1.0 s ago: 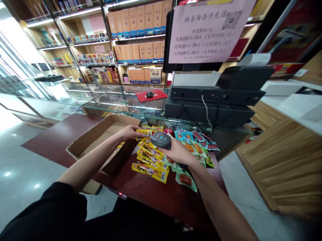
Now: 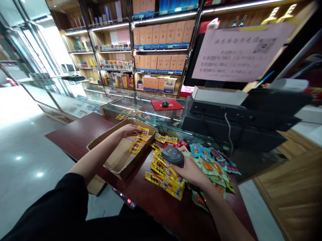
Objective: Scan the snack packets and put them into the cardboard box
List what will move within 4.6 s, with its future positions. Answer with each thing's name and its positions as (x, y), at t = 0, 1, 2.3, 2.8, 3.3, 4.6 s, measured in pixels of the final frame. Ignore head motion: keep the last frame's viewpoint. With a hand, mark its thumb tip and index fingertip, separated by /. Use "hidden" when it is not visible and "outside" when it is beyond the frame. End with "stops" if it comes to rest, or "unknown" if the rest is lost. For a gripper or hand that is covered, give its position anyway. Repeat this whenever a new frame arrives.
gray handheld barcode scanner: (173, 157) (179, 159) (195, 163) (189, 164) (188, 164) hidden
yellow snack packet: (171, 140) (171, 140) (167, 144) (166, 147) (167, 142) (145, 135)
left hand: (143, 131)/(142, 130) (157, 129)/(153, 129) (169, 144)/(163, 140) (168, 147)/(161, 142) (167, 140)/(161, 136) (143, 135)/(141, 134)
right hand: (171, 165)/(170, 161) (177, 168)/(176, 162) (192, 172)/(190, 171) (187, 171)/(185, 169) (185, 172)/(184, 170) unknown

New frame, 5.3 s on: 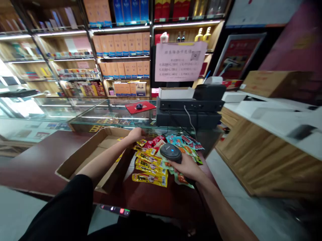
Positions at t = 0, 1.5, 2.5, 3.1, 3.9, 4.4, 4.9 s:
gray handheld barcode scanner: (171, 153) (180, 163) (175, 161) (156, 157) (183, 157) (196, 167) (190, 170)
yellow snack packet: (141, 143) (159, 147) (155, 141) (121, 141) (122, 147) stops
left hand: (144, 138)/(145, 135) (156, 146)/(155, 144) (152, 140)/(150, 138) (118, 141)/(118, 140) (138, 143)/(136, 141) (172, 168)/(173, 154) (166, 150)/(163, 150)
right hand: (169, 162)/(168, 159) (176, 168)/(176, 165) (171, 166)/(172, 166) (153, 163)/(155, 160) (177, 162)/(179, 161) (192, 174)/(193, 165) (185, 178)/(185, 175)

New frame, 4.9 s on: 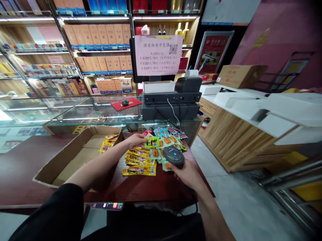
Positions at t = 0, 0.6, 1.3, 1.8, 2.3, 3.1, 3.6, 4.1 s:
gray handheld barcode scanner: (174, 157) (159, 157) (143, 153) (126, 153) (135, 153) hidden hidden hidden
shallow cardboard box: (81, 157) (81, 157) (81, 157) (81, 157) (81, 157) (90, 162) stops
lime green snack packet: (152, 143) (144, 143) (102, 143) (99, 162) (113, 160) stops
left hand: (152, 141)/(149, 142) (141, 142)/(139, 142) (100, 142)/(101, 142) (100, 159)/(98, 161) (105, 160)/(103, 157) (130, 141)/(129, 139) (159, 164)/(157, 153) (144, 138)/(143, 138)
right hand: (170, 164)/(170, 161) (156, 163)/(156, 158) (140, 160)/(141, 153) (123, 160)/(124, 152) (133, 161)/(133, 155) unknown

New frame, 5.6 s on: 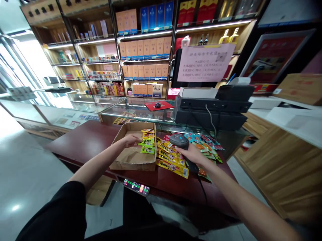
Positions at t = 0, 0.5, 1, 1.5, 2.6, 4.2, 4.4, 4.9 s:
gray handheld barcode scanner: (179, 141) (179, 140) (197, 141) (216, 151) (196, 150) (167, 138) (168, 138) (193, 141)
lime green snack packet: (146, 143) (148, 148) (148, 153) stops
lime green snack packet: hidden hidden hidden hidden (180, 138) (147, 147) (147, 150) (148, 150)
left hand: (144, 142)/(141, 140) (147, 147)/(143, 148) (160, 138)/(158, 139) (185, 152)/(185, 143) (178, 136)/(174, 137) (145, 144)/(142, 144) (144, 149)/(141, 147) (172, 139)/(168, 139)
right hand: (175, 148)/(177, 152) (174, 146)/(176, 150) (192, 146)/(195, 151) (209, 156)/(212, 162) (190, 156)/(192, 159) (163, 145)/(167, 148) (164, 144)/(168, 146) (188, 147)/(192, 152)

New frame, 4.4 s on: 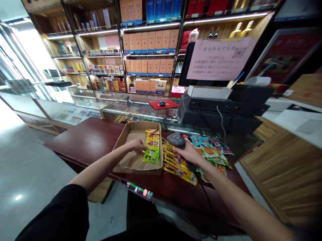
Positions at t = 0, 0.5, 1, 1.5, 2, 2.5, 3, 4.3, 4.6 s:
gray handheld barcode scanner: (176, 141) (204, 147) (237, 160) (235, 161) (207, 151) (198, 149) (188, 148) (211, 156) (236, 173)
lime green snack packet: hidden hidden hidden hidden (185, 138) (179, 137) (159, 135) hidden (158, 150)
left hand: (149, 152)/(145, 149) (179, 143)/(175, 142) (215, 161)/(209, 149) (205, 150)/(206, 148) (182, 138)/(177, 135) (177, 137)/(172, 135) (156, 135)/(154, 133) (180, 145)/(177, 145) (218, 161)/(218, 153)
right hand: (172, 148)/(175, 150) (199, 153)/(203, 159) (228, 166)/(233, 173) (227, 167)/(230, 173) (201, 158)/(206, 164) (193, 155)/(197, 161) (184, 154)/(188, 159) (205, 162)/(206, 164) (226, 176)/(227, 176)

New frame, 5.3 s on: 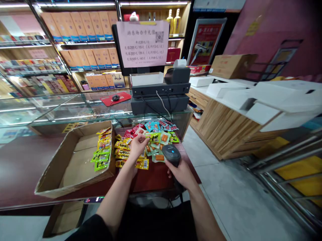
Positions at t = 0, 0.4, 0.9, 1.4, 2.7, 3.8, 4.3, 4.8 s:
gray handheld barcode scanner: (172, 155) (157, 156) (156, 157) (158, 155) (164, 150) (176, 163) (161, 159) (160, 160)
lime green snack packet: (153, 137) (143, 141) (142, 141) (123, 137) hidden (103, 150) stops
lime green snack packet: hidden hidden hidden hidden hidden (159, 149) (147, 142) (147, 143)
left hand: (150, 139)/(147, 140) (137, 141)/(136, 142) (138, 143)/(137, 143) (116, 138)/(116, 139) (120, 146)/(116, 146) (155, 150)/(155, 150) (146, 144)/(145, 142) (145, 145)/(145, 143)
right hand: (165, 160)/(167, 161) (152, 163)/(154, 158) (151, 163)/(153, 165) (151, 162)/(155, 165) (156, 156)/(160, 159) (171, 169)/(173, 168) (155, 167)/(159, 170) (155, 166)/(158, 168)

